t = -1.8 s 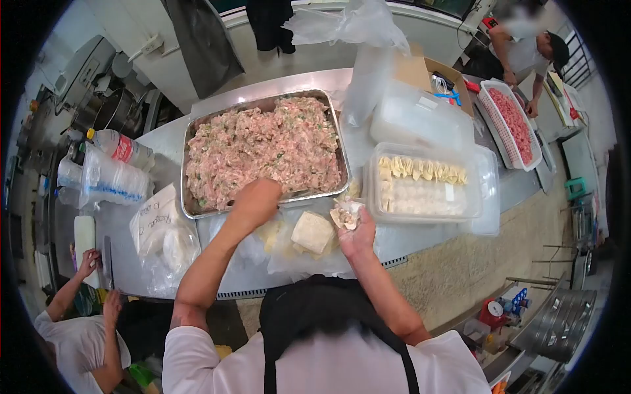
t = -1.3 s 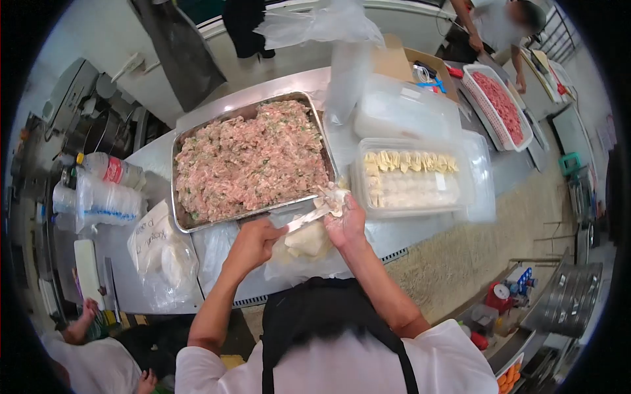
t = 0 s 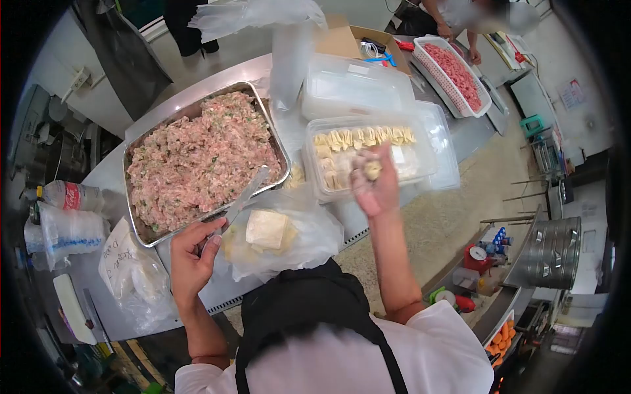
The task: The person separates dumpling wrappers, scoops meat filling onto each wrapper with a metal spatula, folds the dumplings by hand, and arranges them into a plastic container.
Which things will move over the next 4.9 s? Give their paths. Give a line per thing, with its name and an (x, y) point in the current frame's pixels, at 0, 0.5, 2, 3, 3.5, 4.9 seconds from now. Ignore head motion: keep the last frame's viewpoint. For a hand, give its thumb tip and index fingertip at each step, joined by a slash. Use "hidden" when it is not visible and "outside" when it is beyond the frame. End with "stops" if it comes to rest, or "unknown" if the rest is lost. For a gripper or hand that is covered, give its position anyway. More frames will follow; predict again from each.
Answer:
metal spatula: (240, 202) (231, 203) (227, 210) (214, 197) (226, 207) (204, 199)
pale yellow dumpling wrapper: (372, 169) (365, 140) (341, 156) (338, 152) stops
pale yellow dumpling wrapper: hidden hidden hidden (290, 211) (291, 213) (293, 199)
left hand: (218, 240)/(222, 221) (211, 243)/(213, 224) (213, 249)/(211, 231) (200, 212)/(203, 207) (208, 219)/(214, 211) (187, 220)/(192, 213)
right hand: (390, 141)/(376, 154) (370, 122)/(360, 131) (342, 153)/(351, 138) (287, 206)/(284, 206) (298, 197)/(285, 196) (308, 187)/(292, 184)

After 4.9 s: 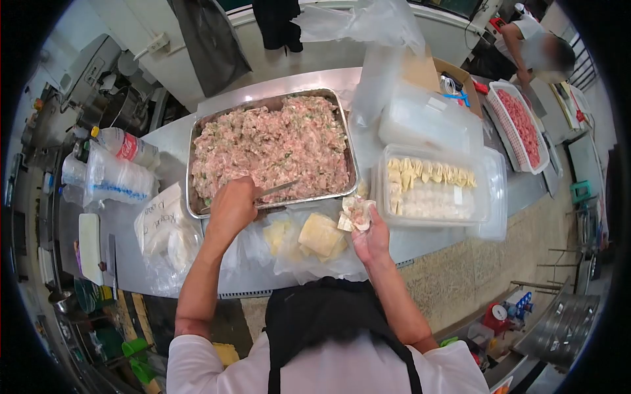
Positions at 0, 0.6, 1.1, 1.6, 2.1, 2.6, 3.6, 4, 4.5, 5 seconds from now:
metal spatula: (272, 190) (303, 204) (325, 222) (319, 211) (279, 193) (295, 205) (286, 205) (271, 208) (262, 205) (291, 196)
pale yellow dumpling wrapper: (356, 213) (347, 206) (347, 200) (342, 187) (360, 215) (468, 188) (407, 190) stops
pale yellow dumpling wrapper: hidden hidden hidden hidden hidden hidden hidden (312, 232) (313, 226) (343, 222)
left hand: (249, 204)/(256, 199) (272, 216)/(288, 206) (300, 238)/(307, 232) (293, 238)/(298, 231) (254, 223)/(258, 215) (270, 230)/(274, 225) (266, 229)/(269, 222) (266, 232)/(264, 222) (244, 217)/(250, 208) (275, 197)/(283, 191)
right hand: (373, 205)/(358, 199) (365, 197)/(350, 190) (364, 191)/(348, 182) (350, 220)/(353, 193) (346, 217)/(340, 219) (472, 177)/(456, 186) (405, 196)/(421, 176) (321, 248)/(323, 241) (314, 238)/(319, 233) (359, 215)/(350, 210)

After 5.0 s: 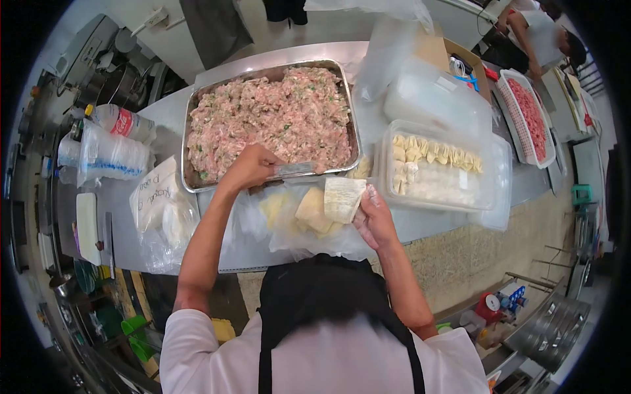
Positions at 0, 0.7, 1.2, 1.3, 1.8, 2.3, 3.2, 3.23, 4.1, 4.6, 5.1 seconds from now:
metal spatula: (289, 169) (315, 188) (289, 167) (288, 171) (291, 169) (307, 181) (320, 182) (319, 181) (282, 173) (283, 175) (268, 173)
pale yellow dumpling wrapper: (343, 199) (342, 175) (352, 184) (356, 185) (351, 187) (341, 182) (347, 159) (347, 158) (445, 175) (412, 184) (411, 186)
left hand: (273, 170)/(281, 164) (288, 209)/(300, 198) (267, 174)/(272, 171) (266, 177)/(271, 175) (274, 178)/(280, 172) (278, 195)/(292, 182) (288, 213)/(301, 201) (287, 214)/(300, 203) (250, 213)/(258, 194) (253, 213)/(261, 192) (253, 208)/(255, 192)
right hand: (360, 192)/(351, 187) (359, 167)/(340, 159) (368, 175)/(354, 166) (373, 176)/(358, 166) (368, 176)/(352, 166) (362, 170)/(343, 160) (356, 187)/(356, 152) (351, 189)/(355, 154) (443, 168)/(446, 168) (408, 192)/(424, 162) (309, 221)/(314, 214)

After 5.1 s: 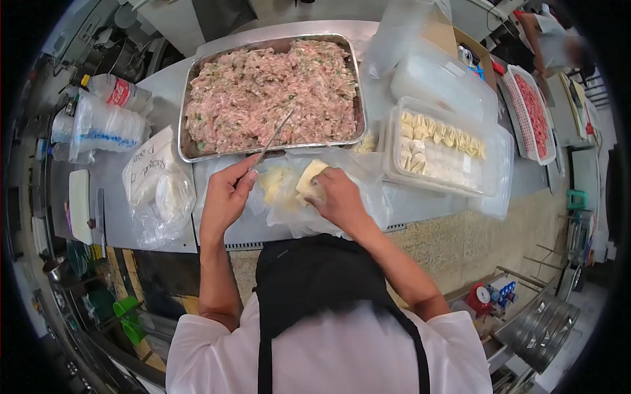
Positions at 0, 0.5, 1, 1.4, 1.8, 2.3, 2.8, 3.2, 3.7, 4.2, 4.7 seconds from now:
metal spatula: (272, 139) (260, 139) (274, 136) (279, 141) (308, 149) (321, 149) (281, 119) (278, 134) (280, 137) (266, 142) (269, 151)
pale yellow dumpling wrapper: (313, 178) (336, 173) (352, 175) (353, 158) (348, 143) (353, 131) (362, 146) (490, 142) (434, 139) stops
left hand: (255, 176)/(257, 159) (237, 148)/(239, 146) (250, 143)/(261, 136) (256, 149)/(265, 141) (281, 174)/(288, 164) (298, 169)/(308, 160) (254, 165)/(264, 147) (254, 176)/(257, 155) (256, 177)/(261, 156) (248, 182)/(249, 160) (258, 181)/(257, 160)
right hand: (312, 193)/(318, 185) (347, 162)/(344, 162) (363, 164)/(353, 157) (372, 149)/(354, 143) (359, 135)/(347, 129) (362, 134)/(348, 116) (340, 141)/(342, 151) (484, 118)/(472, 136) (433, 145)/(443, 133) (430, 144)/(442, 137) (305, 193)/(309, 185)

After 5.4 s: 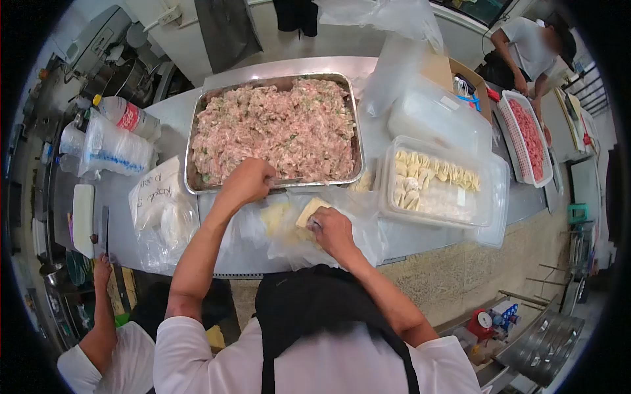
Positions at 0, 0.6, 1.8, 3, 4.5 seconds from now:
metal spatula: (282, 180) (285, 172) (324, 185) (308, 186) (297, 177)
pale yellow dumpling wrapper: (313, 212) (323, 214) (347, 185) (349, 191) (548, 251)
left hand: (265, 183)/(268, 182) (270, 176)/(276, 172) (295, 198)/(306, 189) (279, 196)/(294, 187) (268, 212)/(271, 195)
right hand: (311, 227)/(314, 223) (336, 215)/(337, 214) (365, 178)/(349, 166) (368, 184)/(352, 173) (553, 229)/(541, 234)

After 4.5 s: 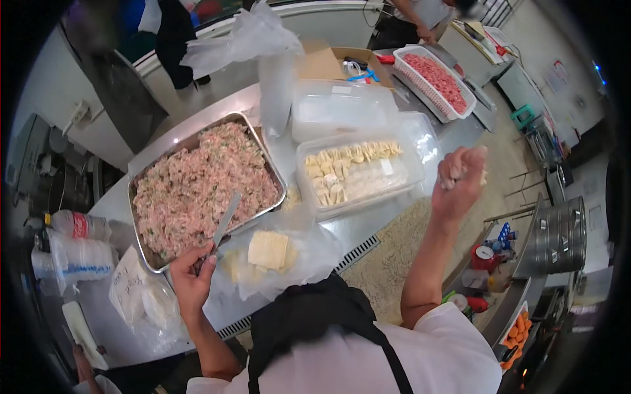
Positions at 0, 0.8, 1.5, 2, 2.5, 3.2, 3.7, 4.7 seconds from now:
metal spatula: (224, 223) (220, 229) (214, 239) (208, 233) (219, 227) (230, 224) (260, 224) (210, 219)
pale yellow dumpling wrapper: (477, 172) (351, 163) stops
pale yellow dumpling wrapper: hidden hidden (254, 248) (256, 246) (271, 243) (289, 225) (284, 206) (303, 196)
left hand: (214, 261)/(210, 247) (213, 264)/(209, 248) (213, 267)/(206, 253) (197, 239)/(202, 235) (207, 234)/(211, 226) (221, 233)/(226, 226) (245, 252)/(248, 242) (207, 260)/(205, 248)
right hand: (473, 149)/(461, 161) (350, 169)/(355, 147) (258, 261)/(258, 253) (260, 254)/(261, 251) (271, 237)/(271, 236) (299, 210)/(282, 208) (294, 194)/(278, 191) (284, 200)/(286, 205)

